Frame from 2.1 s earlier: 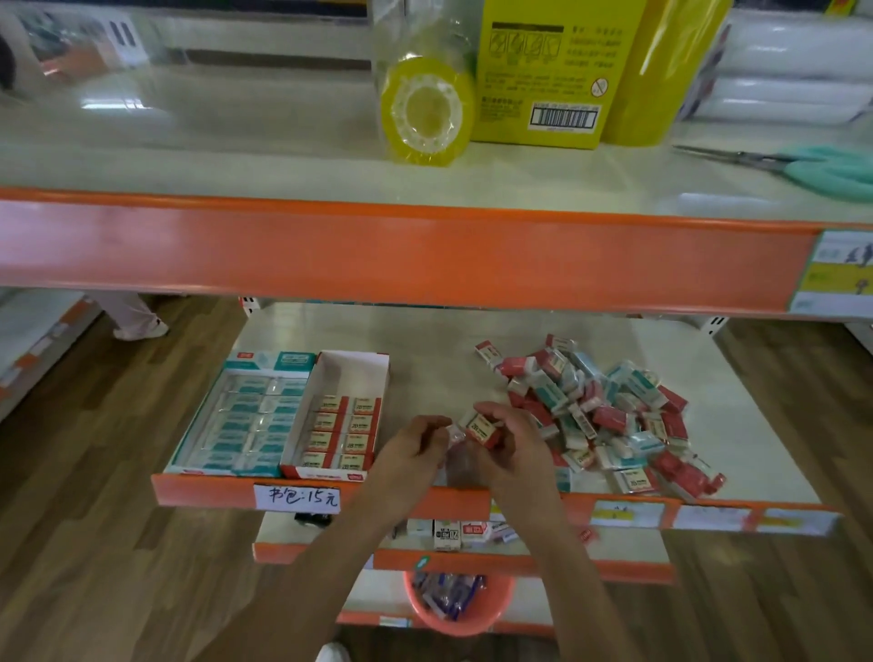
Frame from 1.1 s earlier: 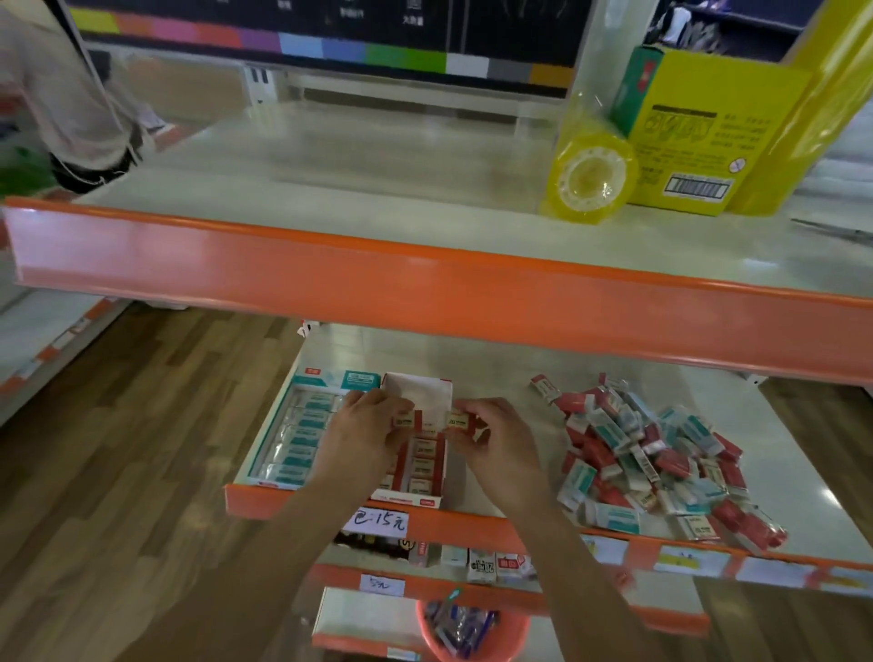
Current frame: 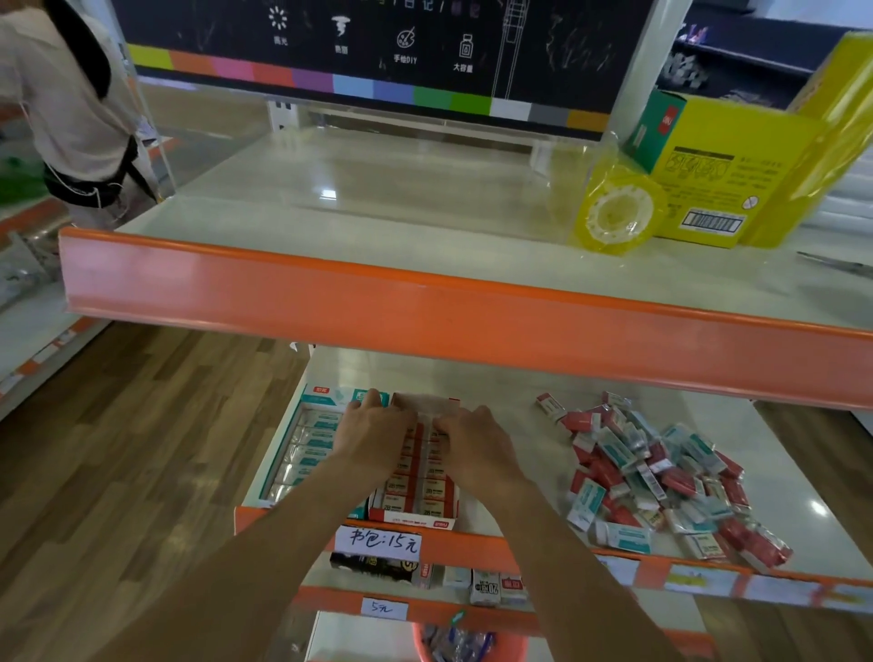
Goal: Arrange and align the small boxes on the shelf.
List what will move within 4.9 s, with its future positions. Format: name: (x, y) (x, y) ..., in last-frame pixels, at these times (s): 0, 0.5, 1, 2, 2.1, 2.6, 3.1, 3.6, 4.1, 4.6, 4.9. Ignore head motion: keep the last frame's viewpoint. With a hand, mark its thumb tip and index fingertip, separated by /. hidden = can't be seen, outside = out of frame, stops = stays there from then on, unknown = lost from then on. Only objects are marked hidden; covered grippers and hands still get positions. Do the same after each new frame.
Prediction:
small red eraser box: hidden hidden hidden (544, 473) (533, 474) (528, 496) (492, 456) (416, 412) hidden hidden hidden
small red eraser box: hidden hidden (612, 469) (585, 464) (576, 465) (566, 478) (533, 454) (455, 415) (439, 414) hidden hidden
left hand: (400, 432)/(406, 411) (454, 430)/(474, 406) (560, 486)/(579, 447) (536, 482)/(541, 472) (523, 479)/(538, 454) (527, 502)/(540, 471) (487, 467)/(499, 432) (408, 415)/(420, 404) (414, 419)/(418, 409) (416, 419)/(420, 401) (437, 423)/(454, 401)
right hand: (444, 432)/(427, 426) (517, 431)/(518, 408) (610, 475)/(617, 462) (595, 471)/(596, 454) (579, 479)/(586, 463) (558, 492)/(568, 469) (524, 466)/(534, 442) (450, 421)/(456, 408) (448, 416)/(436, 401) (449, 418)/(433, 408) (496, 428)/(486, 415)

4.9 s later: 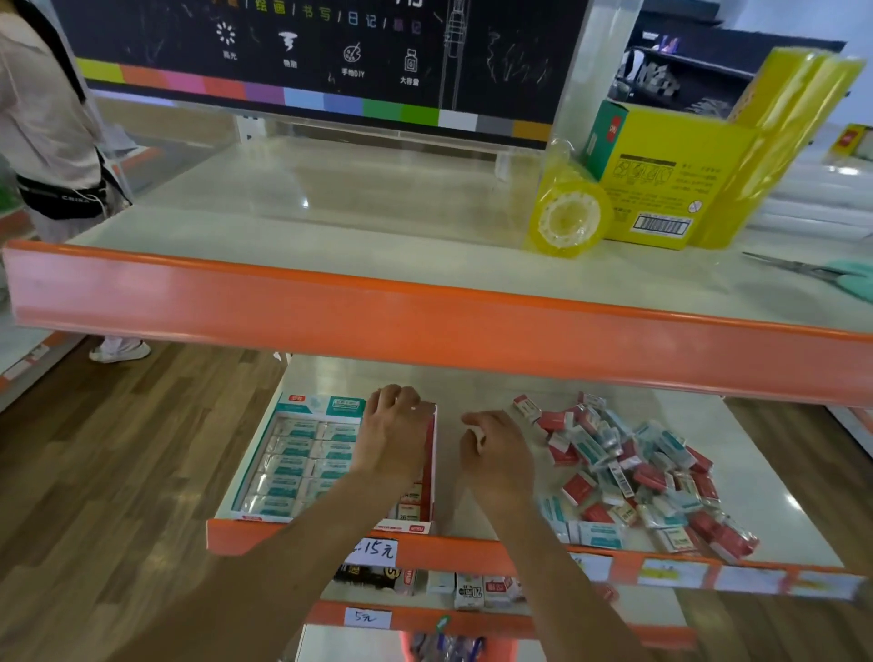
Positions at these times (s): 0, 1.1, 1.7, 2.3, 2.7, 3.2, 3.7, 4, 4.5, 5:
small red eraser box: hidden hidden (500, 473) (447, 452) (389, 432) hidden hidden hidden (385, 413) (385, 413)
small red eraser box: hidden (550, 434) (531, 449) (502, 436) (425, 432) (414, 418) stops
left hand: (412, 428)/(430, 405) (518, 448)/(516, 437) (497, 480)/(500, 438) (448, 458)/(451, 427) (380, 434)/(396, 412) (380, 416)/(393, 407) (403, 416)/(414, 404) (458, 427)/(471, 419) (556, 487)/(572, 436) (566, 465)/(572, 432)
right hand: (471, 430)/(462, 418) (540, 445)/(549, 415) (522, 462)/(535, 440) (494, 443)/(495, 421) (419, 438)/(426, 421) (413, 418)/(418, 405) (431, 419)/(439, 411) (498, 428)/(500, 418) (578, 469)/(581, 437) (586, 470)/(593, 441)

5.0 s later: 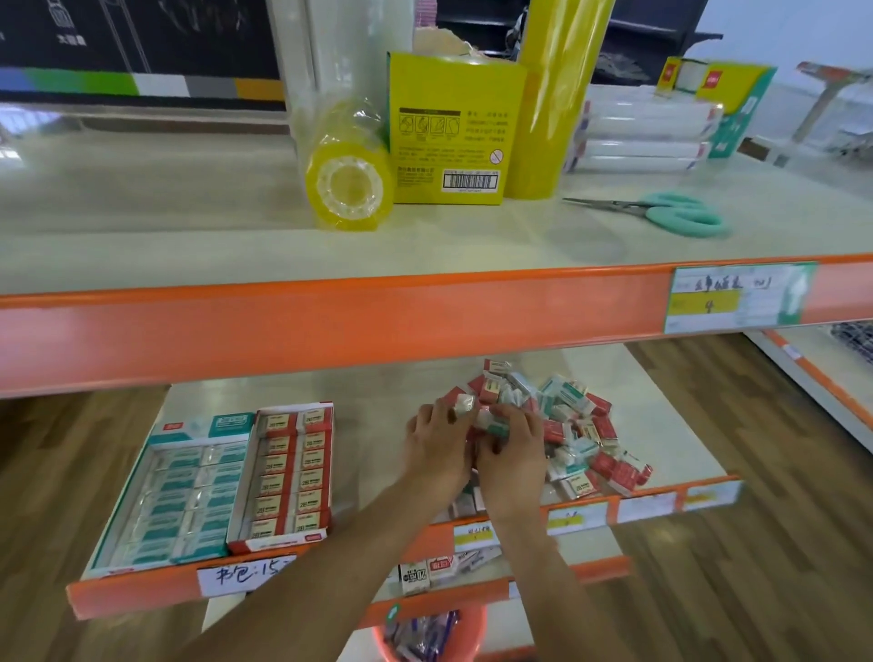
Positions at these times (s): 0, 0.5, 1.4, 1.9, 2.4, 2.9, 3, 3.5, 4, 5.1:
small teal eraser box: (462, 404) (449, 438) (422, 465) (282, 457) (173, 460) (183, 451) stops
small teal eraser box: (492, 424) (487, 432) (471, 428) (345, 448) (226, 450) stops
left hand: (471, 437)/(474, 404) (447, 441)/(445, 435) (407, 474)/(416, 433) (265, 469)/(274, 427) (145, 470)/(169, 444) (157, 463)/(165, 435) (157, 462)/(163, 432) (252, 451)/(258, 429) (381, 467)/(397, 444) (430, 493)/(431, 463)
right hand: (490, 438)/(493, 408) (475, 432)/(491, 407) (467, 444)/(470, 413) (337, 461)/(338, 439) (224, 457)/(216, 443) (230, 456)/(220, 443) (228, 454)/(220, 443) (299, 427)/(295, 423) (413, 469)/(422, 437) (483, 486)/(474, 474)

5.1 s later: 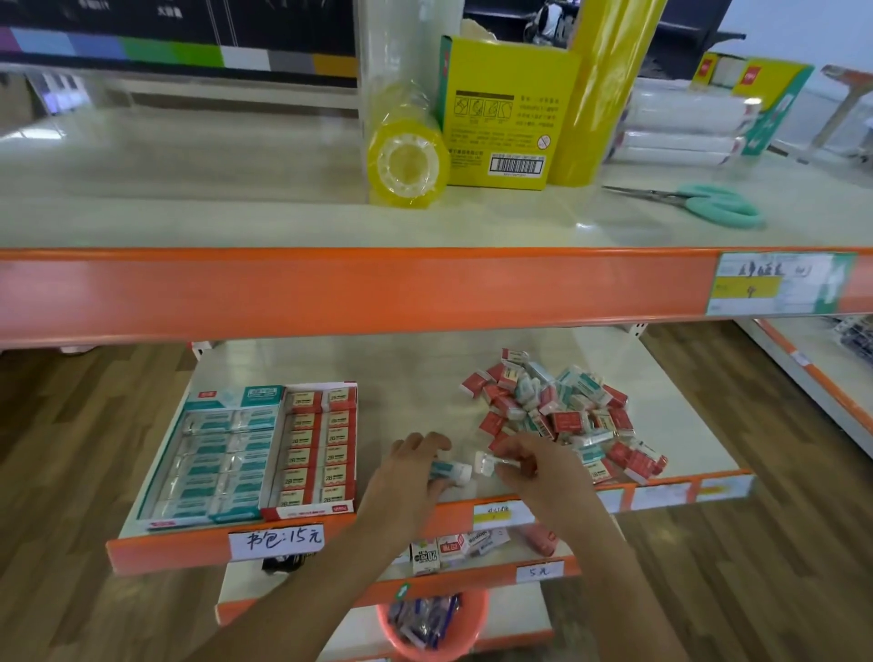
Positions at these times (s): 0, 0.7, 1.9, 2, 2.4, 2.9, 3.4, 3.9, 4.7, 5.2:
small teal eraser box: (450, 471) (439, 467) (428, 472) (422, 469) (426, 462) (283, 440) (205, 435) stops
small teal eraser box: (491, 464) (499, 463) (474, 459) (474, 459) (471, 450) (337, 434) (256, 438) stops
left hand: (451, 473)/(453, 444) (430, 469)/(438, 454) (428, 474)/(435, 453) (428, 467)/(427, 450) (419, 466)/(428, 429) (279, 449)/(284, 412) (199, 451)/(211, 430) (197, 457)/(211, 418) (417, 452)/(431, 430) (471, 456)/(488, 422)
right hand: (502, 468)/(494, 456) (504, 474)/(496, 447) (475, 472)/(478, 445) (475, 472)/(478, 445) (468, 461)/(471, 433) (335, 445)/(343, 423) (243, 447)/(250, 433) (246, 441)/(249, 435) (459, 444)/(471, 412) (490, 444)/(495, 424)

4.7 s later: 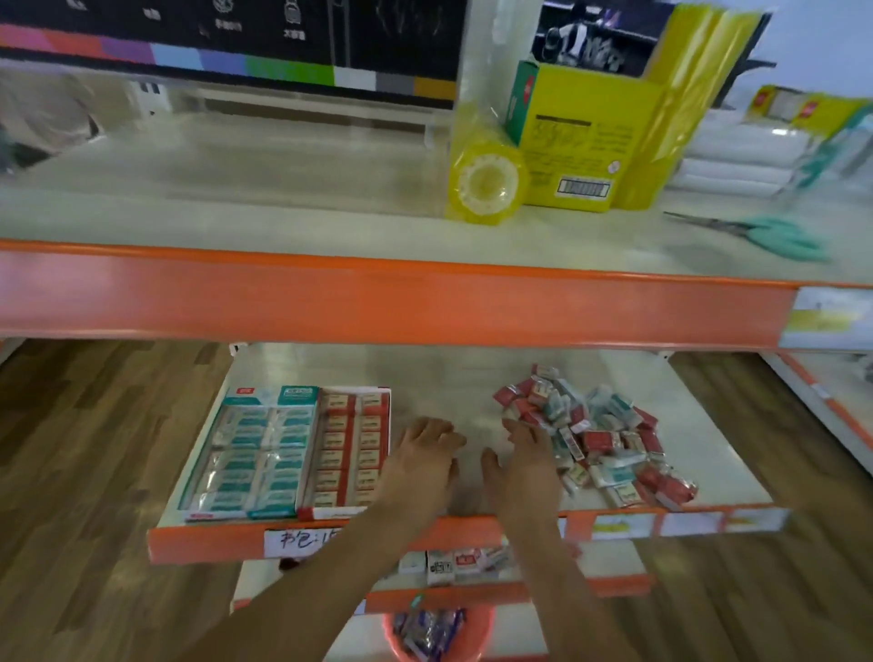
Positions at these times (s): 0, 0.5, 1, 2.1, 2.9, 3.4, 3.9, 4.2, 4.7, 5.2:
small red eraser box: hidden hidden (483, 450) (474, 450) (337, 419) stops
small red eraser box: hidden (533, 460) (536, 452) (503, 451) (374, 420) stops
small red eraser box: hidden hidden hidden hidden hidden hidden hidden hidden (526, 425) (508, 439)
left hand: (449, 461)/(463, 440) (501, 469)/(520, 436) (487, 457)/(493, 420) (477, 458)/(475, 424) (332, 427)/(340, 418) (326, 426)/(335, 419) (417, 426)/(428, 414) (475, 450)/(486, 421) (509, 435)/(517, 392) (476, 440)/(483, 408)
right hand: (490, 456)/(503, 424) (521, 458)/(526, 438) (558, 448)/(536, 433) (499, 460)/(502, 437) (366, 421)/(370, 403) (362, 414)/(378, 413) (455, 418)/(457, 406) (523, 432)/(536, 403) (518, 441)/(528, 408) (530, 425)/(522, 430)

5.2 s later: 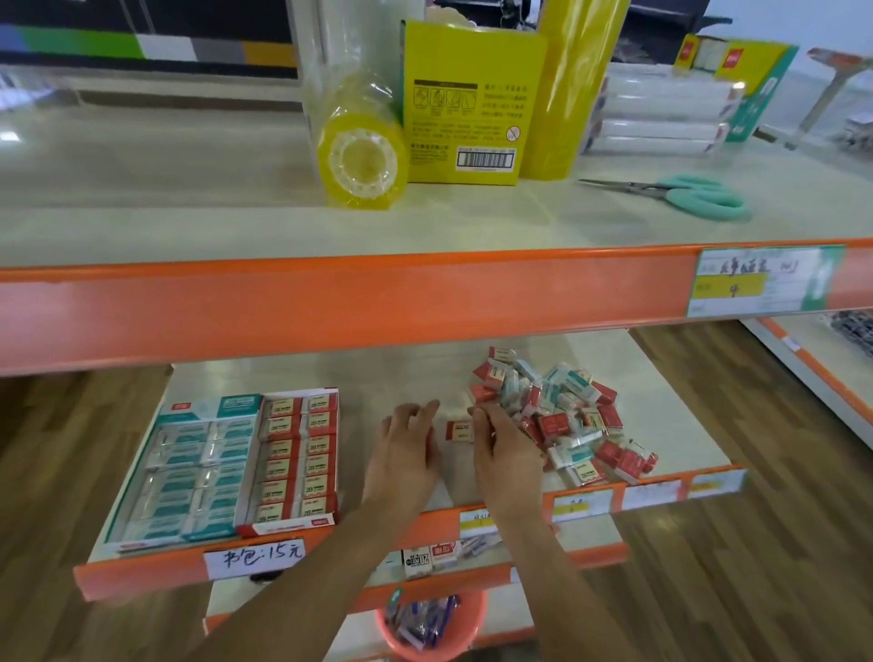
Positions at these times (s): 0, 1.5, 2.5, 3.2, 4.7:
small red eraser box: hidden (403, 444) (369, 429) (282, 444) (279, 444)
small red eraser box: (461, 430) (442, 450) (408, 431) (317, 438) (318, 441)
left hand: (430, 434)/(436, 400) (403, 449)/(404, 410) (370, 441)/(369, 421) (265, 458)/(286, 431) (487, 488)/(492, 475)
right hand: (482, 414)/(475, 419) (452, 444)/(461, 468) (401, 442)/(399, 427) (310, 445)/(309, 434) (513, 439)/(506, 419)

